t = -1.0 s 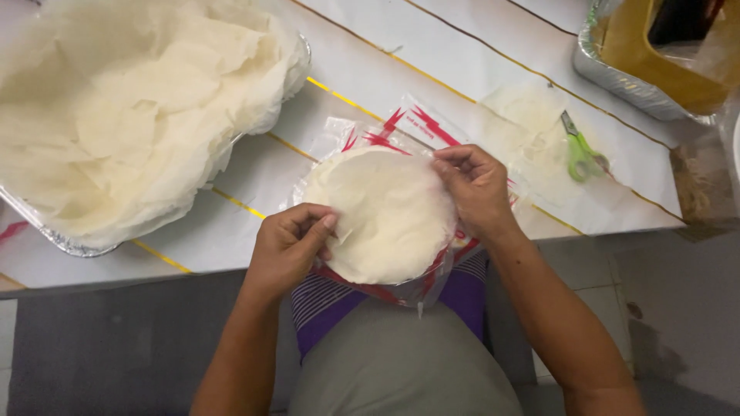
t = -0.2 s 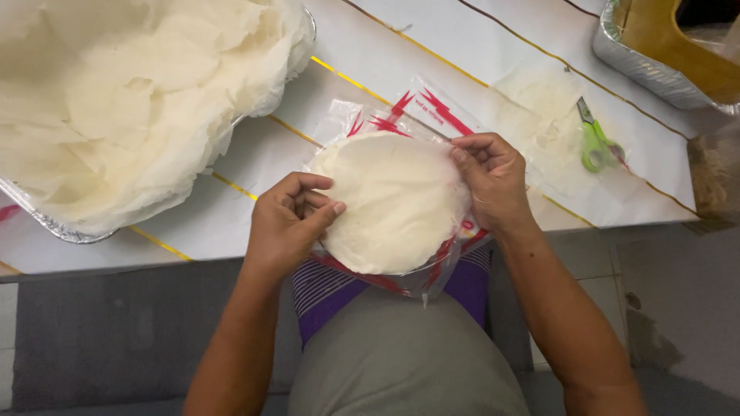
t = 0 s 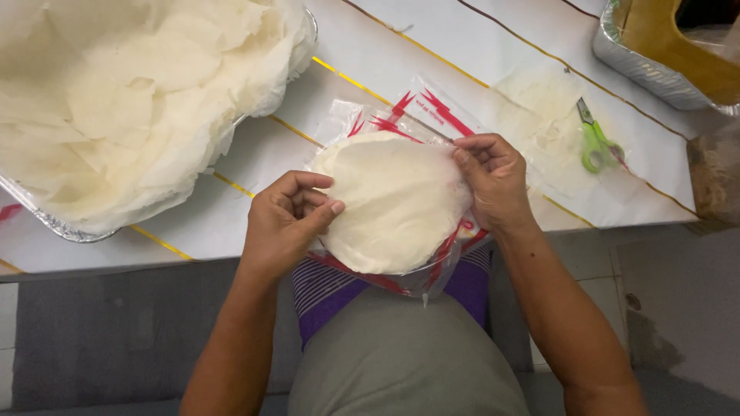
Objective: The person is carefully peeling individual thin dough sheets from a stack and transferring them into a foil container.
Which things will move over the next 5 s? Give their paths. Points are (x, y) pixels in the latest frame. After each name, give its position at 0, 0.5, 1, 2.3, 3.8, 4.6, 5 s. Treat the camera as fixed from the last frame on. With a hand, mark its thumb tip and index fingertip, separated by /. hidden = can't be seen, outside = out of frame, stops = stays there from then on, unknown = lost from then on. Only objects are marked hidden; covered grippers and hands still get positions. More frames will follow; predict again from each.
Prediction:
thin round dough sheet: (394, 208) (398, 213) (397, 210) (393, 174) (404, 188) outside outside
left hand: (340, 207)/(330, 184) (345, 204)/(335, 173) (363, 172)/(362, 166) (342, 121)/(341, 137) (386, 155)/(379, 150) outside outside
right hand: (458, 151)/(460, 144) (459, 157)/(459, 149) (457, 159)/(458, 149) (443, 157)/(443, 156) (439, 182)/(445, 188) (437, 188)/(433, 176) (441, 192)/(438, 179)

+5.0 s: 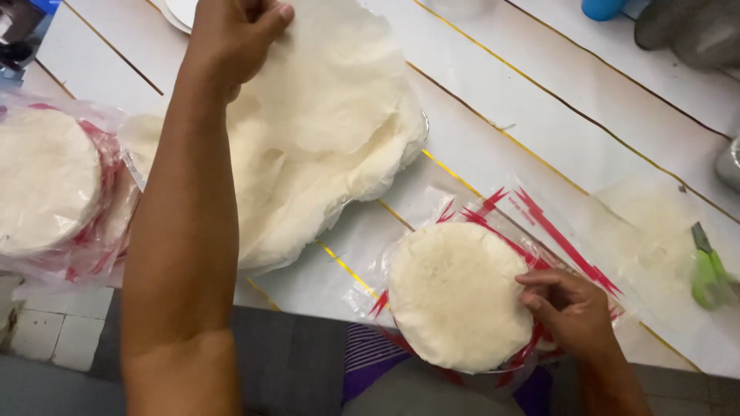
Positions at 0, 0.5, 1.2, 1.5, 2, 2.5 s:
thin round dough sheet: (327, 72) (300, 76) (297, 80) (292, 74) (310, 84) (317, 85)
left hand: (285, 12)/(260, 28) (270, 14)/(265, 32) (249, 16)/(222, 24) (270, 10)/(254, 13) (297, 31)/(282, 43) (311, 26)/(302, 28)

